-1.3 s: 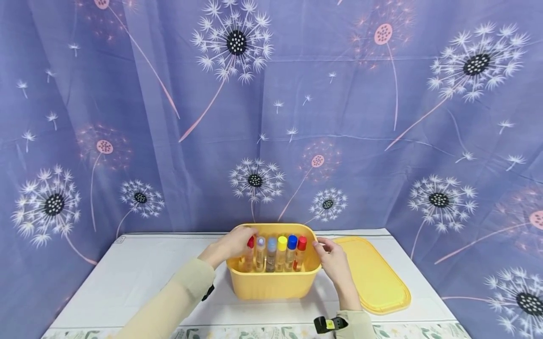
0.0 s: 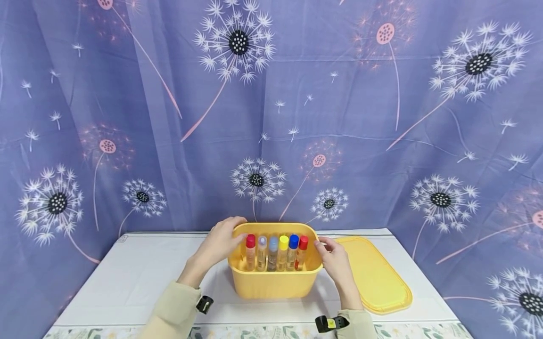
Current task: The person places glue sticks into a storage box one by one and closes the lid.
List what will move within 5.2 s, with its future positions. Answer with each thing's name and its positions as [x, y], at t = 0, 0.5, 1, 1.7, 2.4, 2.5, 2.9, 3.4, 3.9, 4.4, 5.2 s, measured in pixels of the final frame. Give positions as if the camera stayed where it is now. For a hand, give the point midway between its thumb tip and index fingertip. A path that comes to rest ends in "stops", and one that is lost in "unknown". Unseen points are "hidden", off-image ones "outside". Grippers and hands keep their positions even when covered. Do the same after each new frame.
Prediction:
left hand: [249, 228] [235, 233] [235, 240] stops
right hand: [317, 241] [318, 241] [318, 240] [317, 240] [329, 242] [334, 244] [357, 253] unknown

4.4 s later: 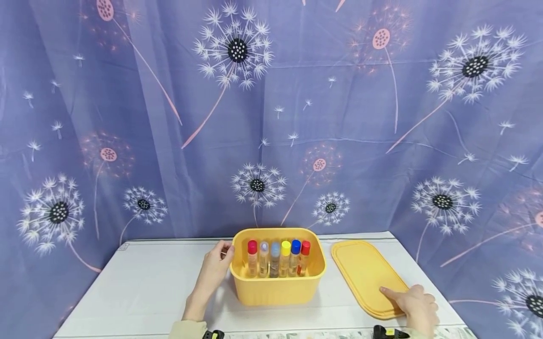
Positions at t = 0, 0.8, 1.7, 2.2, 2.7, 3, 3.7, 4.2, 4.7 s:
yellow plastic box lid: [371, 278] [371, 278] [382, 268] [378, 242] [376, 224] [366, 215] [365, 202] [331, 200] [317, 208]
left hand: [237, 248] [237, 248] [236, 248] [236, 248] [236, 247] [236, 247] [225, 239] [253, 205] [265, 196]
right hand: [401, 291] [404, 291] [415, 283] [418, 261] [415, 246] [405, 238] [405, 230] [378, 228] [364, 231]

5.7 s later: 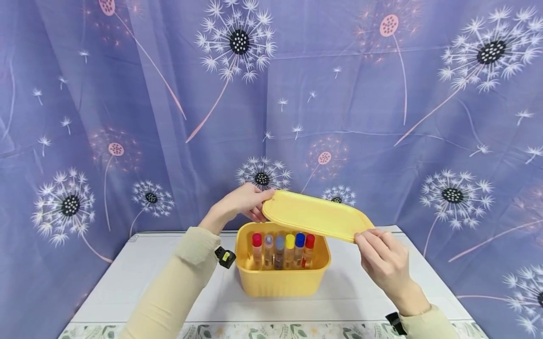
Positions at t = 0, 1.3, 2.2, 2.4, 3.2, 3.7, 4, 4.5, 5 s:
yellow plastic box lid: [318, 216] [310, 216] [303, 219] [299, 221] [284, 233] [283, 238] [282, 240] stops
left hand: [275, 201] [269, 205] [263, 207] [261, 208] [246, 224] [241, 233] [241, 234] stops
right hand: [362, 237] [377, 217] [348, 208] [345, 210] [327, 222] [324, 227] [323, 229] [323, 233] [322, 234]

